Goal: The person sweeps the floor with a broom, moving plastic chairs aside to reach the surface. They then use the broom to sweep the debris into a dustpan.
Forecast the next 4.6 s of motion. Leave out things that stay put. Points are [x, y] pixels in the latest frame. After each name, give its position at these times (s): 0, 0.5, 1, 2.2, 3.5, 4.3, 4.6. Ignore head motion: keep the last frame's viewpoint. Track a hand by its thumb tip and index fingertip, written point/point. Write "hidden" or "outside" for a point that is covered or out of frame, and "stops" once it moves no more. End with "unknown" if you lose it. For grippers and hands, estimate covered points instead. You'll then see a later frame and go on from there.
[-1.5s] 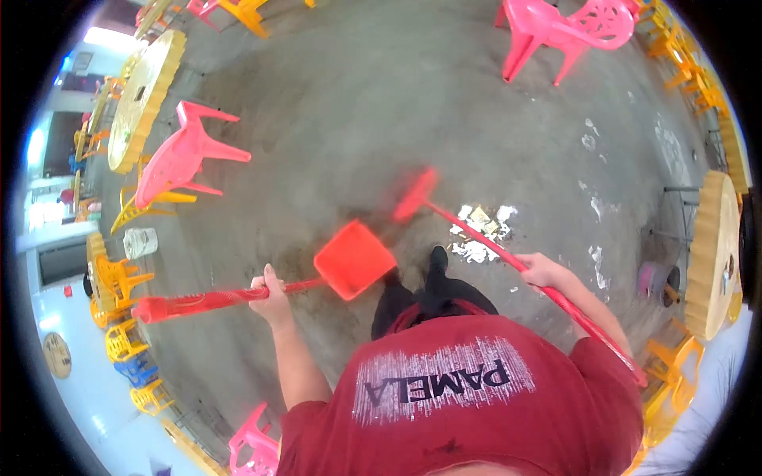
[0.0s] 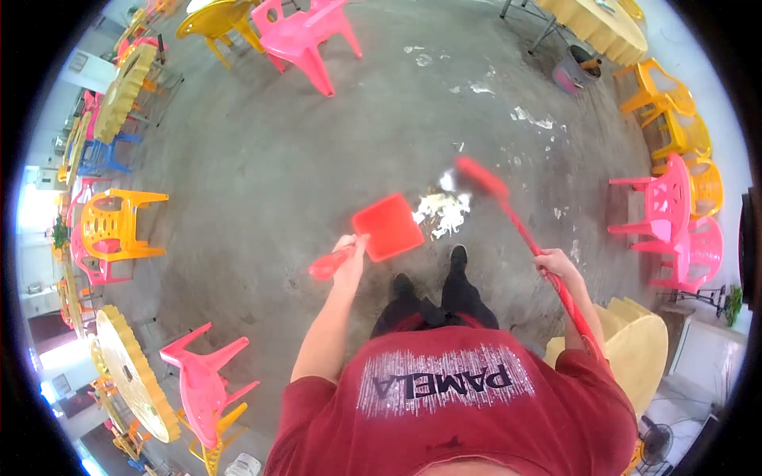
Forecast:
red broom: [524, 233] [465, 279] [479, 286] [523, 183] [475, 250] [457, 305] [499, 304]
red long-handled dustpan: [383, 230] [392, 239] [387, 240] [391, 223] [374, 233] [372, 255] [373, 258]
pile of white paper scraps: [444, 209] [423, 237] [408, 239] [395, 228] [385, 234] [383, 248] [382, 250]
left hand: [365, 236]/[360, 245] [383, 215]/[371, 228] [371, 248]/[364, 255] [356, 241]/[350, 250] [355, 246]/[353, 254] [352, 260]/[347, 269] [350, 276]/[347, 282]
right hand: [539, 263]/[535, 261] [501, 332]/[493, 320] [506, 343]/[500, 334] [539, 211]/[534, 208] [529, 291]/[515, 275] [500, 364]/[495, 348] [520, 364]/[518, 349]

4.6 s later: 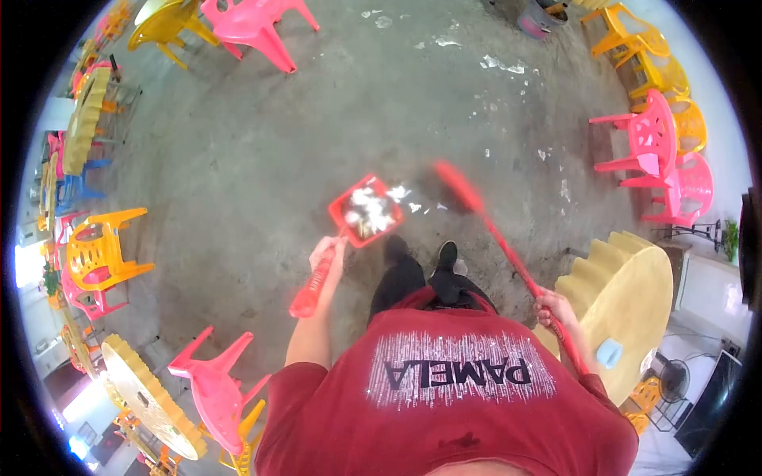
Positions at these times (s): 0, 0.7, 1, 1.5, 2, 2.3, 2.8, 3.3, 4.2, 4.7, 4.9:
red broom: [502, 244] [460, 243] [450, 251] [470, 221] [531, 237] [500, 270] [467, 279] [425, 305] [366, 300] [384, 311] [353, 297]
red long-handled dustpan: [363, 214] [366, 218] [359, 223] [344, 234] [341, 240] [349, 231] [340, 204] [330, 204] [322, 212] [318, 212] [316, 213]
pile of white paper scraps: [370, 209] [372, 213] [364, 218] [347, 229] [344, 236] [352, 226] [343, 202] [334, 202] [326, 213] [322, 209] [320, 214]
left hand: [342, 237]/[339, 245] [345, 229]/[343, 240] [318, 239]/[321, 247] [270, 288]/[276, 295] [266, 284]/[272, 292] [265, 268]/[270, 275] [291, 206]/[290, 213] [314, 206]/[305, 210] [296, 202]/[289, 209] [276, 212]/[273, 214] [272, 204]/[269, 209]
right hand: [536, 303]/[530, 289] [500, 288]/[490, 271] [514, 305]/[503, 287] [507, 252]/[497, 248] [550, 273]/[542, 263] [527, 325]/[523, 311] [469, 326]/[471, 313] [416, 354]/[423, 342] [369, 355]/[375, 341] [376, 378]/[382, 364] [361, 369]/[368, 356]

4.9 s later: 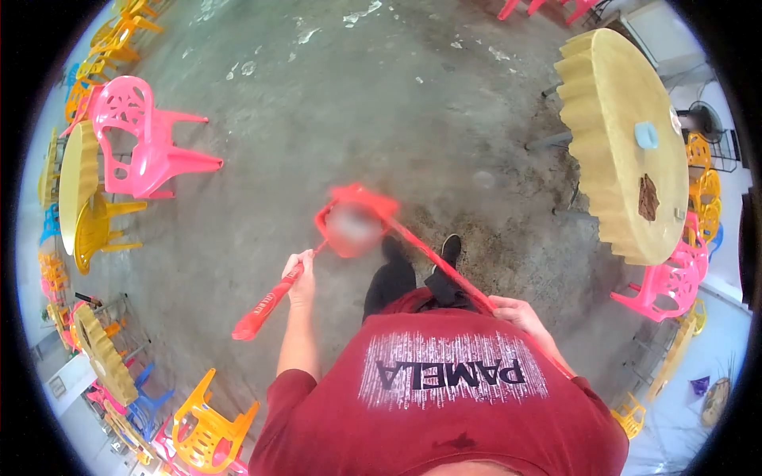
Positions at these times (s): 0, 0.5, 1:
red broom: [438, 261] [492, 238] [445, 197]
left hand: [308, 252]/[310, 258] [308, 256]/[308, 264] [302, 268]/[303, 275]
right hand: [496, 308]/[491, 295] [525, 289]/[521, 275] [479, 228]/[471, 212]

